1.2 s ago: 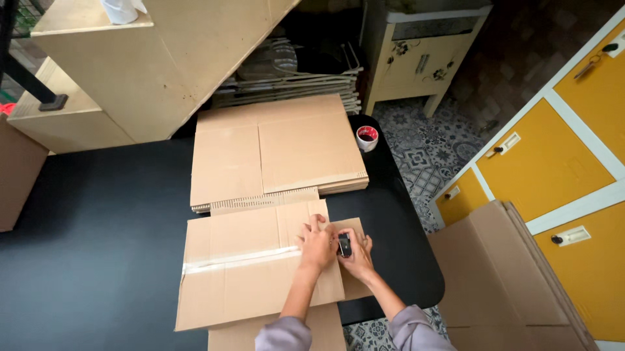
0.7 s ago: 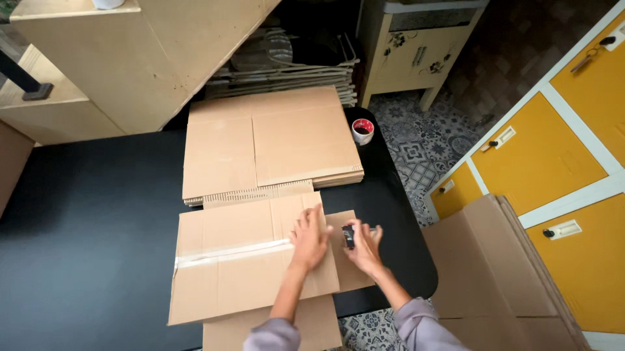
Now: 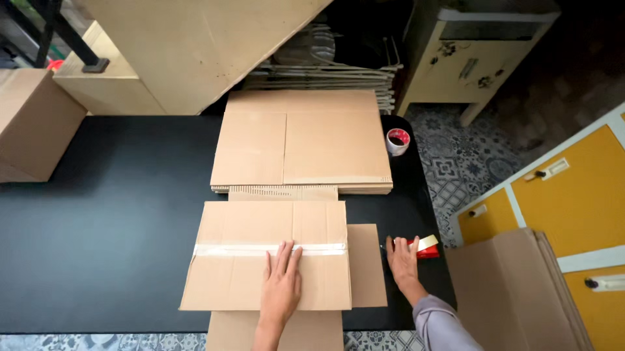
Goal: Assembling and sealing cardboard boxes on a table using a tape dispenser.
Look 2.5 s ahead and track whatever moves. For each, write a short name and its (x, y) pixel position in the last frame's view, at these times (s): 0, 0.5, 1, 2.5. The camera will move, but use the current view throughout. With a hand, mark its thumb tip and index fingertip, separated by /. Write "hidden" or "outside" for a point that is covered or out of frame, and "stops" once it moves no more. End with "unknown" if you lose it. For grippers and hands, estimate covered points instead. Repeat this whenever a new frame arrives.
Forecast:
taped cardboard box with open flaps: (270, 256) (272, 253) (271, 253) (281, 248)
left hand: (294, 274)/(301, 252) (300, 267)/(303, 243) (300, 268)/(302, 244) (221, 247)/(215, 244)
right hand: (395, 251)/(389, 239) (352, 240)/(350, 221) (344, 254)/(350, 238) (353, 248)/(358, 238)

